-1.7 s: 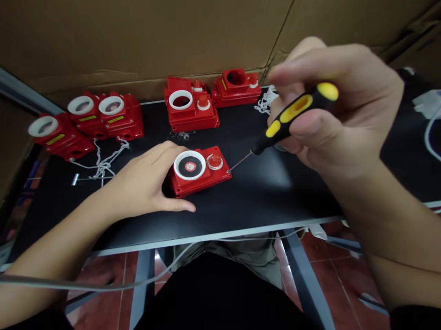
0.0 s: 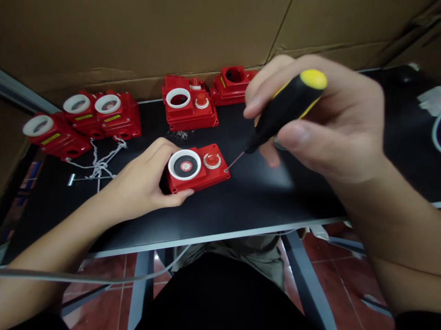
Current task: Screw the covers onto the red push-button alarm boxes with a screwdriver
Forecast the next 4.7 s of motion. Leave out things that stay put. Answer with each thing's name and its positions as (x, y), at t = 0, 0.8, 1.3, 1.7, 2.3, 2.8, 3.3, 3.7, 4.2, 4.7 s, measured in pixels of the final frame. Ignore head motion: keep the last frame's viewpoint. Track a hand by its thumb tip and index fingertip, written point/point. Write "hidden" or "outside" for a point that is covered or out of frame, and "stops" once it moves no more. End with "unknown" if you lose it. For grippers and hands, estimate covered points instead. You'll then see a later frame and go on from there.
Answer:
black and yellow screwdriver: (279, 112) (276, 116) (266, 107) (283, 119) (279, 116) (274, 121) (286, 107) (305, 90) (314, 68) hidden
small silver screw: (226, 171) (227, 170) (223, 171) (221, 171) (221, 171) (224, 171) (228, 169) (231, 164) (221, 156) hidden
left hand: (191, 189)/(184, 161) (193, 188)/(185, 157) (193, 187)/(185, 157) (193, 188)/(185, 158) (189, 186)/(186, 158) (189, 185)/(186, 159) (189, 184)/(184, 158) (189, 185)/(186, 158) (189, 185)/(191, 141) (190, 185)/(195, 148)
right hand: (229, 152)/(220, 88) (247, 149)/(246, 138) (254, 127)/(247, 82) (251, 135)/(230, 59) unknown

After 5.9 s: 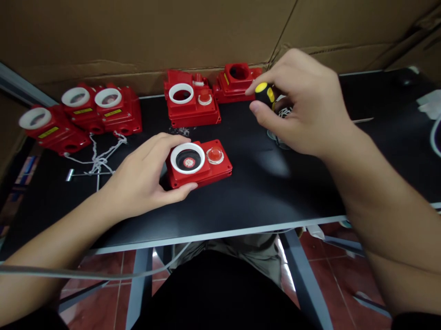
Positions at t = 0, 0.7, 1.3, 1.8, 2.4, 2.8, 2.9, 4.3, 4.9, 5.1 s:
black and yellow screwdriver: (266, 95) (261, 118) (245, 151) (243, 152) (246, 148) hidden hidden (231, 132) (308, 150) (368, 136)
red alarm box cover: (201, 161) (200, 157) (201, 178) (198, 157) (196, 156) hidden hidden (208, 211) stops
red alarm box base with switch: (202, 175) (183, 143) stops
white threaded ring: (187, 159) (184, 155) (176, 178) (179, 155) (170, 155) hidden hidden (198, 204) (204, 204) (204, 204)
black disc with red label: (189, 162) (187, 163) (187, 163) (187, 163) hidden hidden hidden (193, 99) (277, 133) (318, 120)
left hand: (194, 182)/(195, 147) (194, 180)/(188, 140) (195, 205)/(188, 152) (191, 182)/(186, 139) (187, 185)/(173, 130) unknown
right hand: (250, 109)/(246, 102) (237, 128)/(234, 128) (232, 171)/(213, 150) (234, 168)/(216, 152) (235, 163)/(219, 146) (222, 172)/(211, 162) (218, 171)/(211, 161) (223, 107)/(210, 114) (300, 142)/(297, 144) (327, 126)/(332, 130)

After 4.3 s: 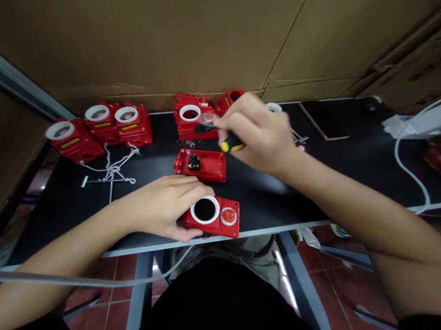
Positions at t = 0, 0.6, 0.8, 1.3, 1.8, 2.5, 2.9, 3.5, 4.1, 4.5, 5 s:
black and yellow screwdriver: (234, 146) (299, 162) (345, 152) (331, 162) (240, 165) (241, 151) (236, 180) (238, 179) (238, 187) (241, 185) (234, 183)
red alarm box cover: (214, 215) (215, 215) (215, 215) (216, 201) (216, 213) (213, 184) (215, 188) (215, 190) (215, 194) (217, 188) (214, 185)
white threaded ring: (205, 209) (210, 209) (209, 209) (210, 197) (208, 207) (206, 180) (212, 184) (215, 185) (215, 190) (213, 184) (211, 181)
black disc with red label: (207, 120) (273, 147) (306, 138) (302, 145) stops
left hand: (202, 226)/(209, 203) (202, 224)/(210, 204) (202, 224)/(210, 203) (205, 213)/(211, 190) (203, 225)/(212, 200) (205, 201)/(203, 174) (213, 205)/(202, 180) (214, 207)/(199, 173) (212, 212)/(197, 184) (213, 206)/(186, 178) (210, 202)/(190, 177)
right hand: (229, 126)/(217, 130) (292, 155)/(290, 156) (313, 143)/(318, 146) (319, 158)/(312, 155) (236, 167)/(222, 154) (229, 153)/(217, 146) (205, 202)/(208, 176) (209, 196)/(212, 179) (216, 205)/(203, 185) (215, 203)/(204, 182) (205, 198)/(207, 174)

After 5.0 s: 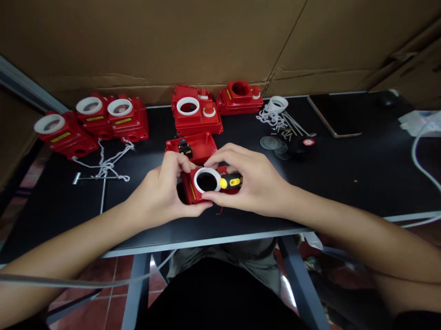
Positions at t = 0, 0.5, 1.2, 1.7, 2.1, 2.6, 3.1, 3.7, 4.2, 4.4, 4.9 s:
black and yellow screwdriver: (232, 182) (248, 194) (233, 187) (231, 188) (229, 187) (228, 187) (234, 184) (229, 182) (227, 185) (227, 176) (224, 183)
red alarm box cover: (212, 184) (215, 205) (212, 188) stops
white threaded ring: (207, 181) (212, 201) (210, 185) stops
left hand: (207, 202)/(185, 175) (207, 226)/(182, 184) (209, 207)/(178, 179) (207, 206)/(179, 177) (208, 205)/(179, 179) (208, 206)/(184, 179) (208, 204)/(179, 179) (207, 199)/(178, 179) (206, 201)/(179, 179) (207, 200)/(178, 180) (208, 204)/(179, 180)
right hand: (200, 198)/(204, 173) (215, 219)/(195, 184) (205, 206)/(200, 172) (214, 204)/(198, 177) (214, 199)/(197, 175) (206, 207)/(196, 172) (211, 200)/(199, 173) (212, 198)/(199, 171) (219, 196)/(195, 177) (201, 205)/(209, 167) (210, 204)/(202, 171)

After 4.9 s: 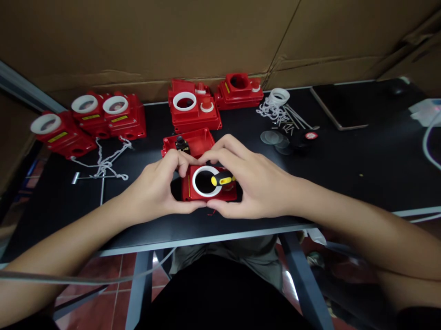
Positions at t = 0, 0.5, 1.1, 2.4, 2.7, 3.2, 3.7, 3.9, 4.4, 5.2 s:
black and yellow screwdriver: (223, 180) (225, 187) (224, 193) (296, 85) (289, 95) (239, 171) (245, 156) (247, 145) (239, 122) (203, 89)
red alarm box cover: (209, 183) (209, 185) (209, 187) (211, 186) (211, 184) (209, 180) (187, 136) (192, 146) (195, 148) (193, 151)
red alarm box base with switch: (189, 144) (189, 144) (189, 144) (189, 144) (189, 144) (189, 144) (189, 144) (189, 144) (194, 162) (195, 165)
white threaded ring: (207, 181) (207, 182) (209, 184) (279, 92) (279, 93) stops
left hand: (207, 201)/(176, 178) (205, 202)/(177, 180) (205, 203)/(179, 180) (205, 201)/(186, 182) (204, 200)/(187, 184) (206, 202)/(177, 185) (188, 162)/(143, 146) (189, 164)/(161, 139) (188, 168)/(179, 134) (166, 137)/(161, 119)
right hand: (209, 201)/(200, 169) (222, 191)/(199, 172) (219, 199)/(194, 178) (270, 90)/(279, 81) (251, 110)/(259, 106) (221, 205)/(208, 162) (219, 161)/(213, 117) (223, 148)/(219, 124) (220, 127)/(211, 118) (184, 100)/(181, 83)

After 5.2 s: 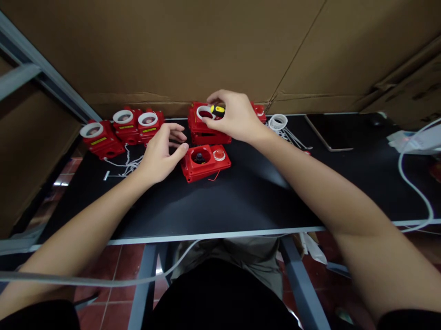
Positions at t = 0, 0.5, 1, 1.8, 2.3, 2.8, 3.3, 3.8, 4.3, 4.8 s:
black and yellow screwdriver: (218, 110) (274, 156) (246, 193) (240, 188) (244, 191) (254, 197) (248, 194) (248, 194) (246, 194) (245, 197)
red alarm box cover: (209, 121) (239, 148) (227, 189) (228, 187) (225, 191) (225, 199) (225, 195) stops
white threaded ring: (205, 114) (243, 146) (226, 186) (226, 185) (224, 187) (224, 196) (225, 190) stops
left hand: (187, 146)/(183, 131) (201, 173)/(195, 132) (211, 212)/(224, 158) (202, 204)/(205, 198) (217, 211)/(210, 183) (209, 212)/(209, 193) (213, 210)/(207, 192) (213, 210)/(210, 189) (215, 209)/(212, 186) (214, 210)/(212, 185)
right hand: (203, 117)/(201, 104) (237, 158)/(233, 134) (226, 200)/(219, 181) (226, 196)/(219, 180) (225, 201)/(218, 179) (233, 208)/(214, 194) (235, 201)/(215, 185) (236, 201)/(213, 181) (232, 203)/(214, 172) (234, 203)/(214, 175)

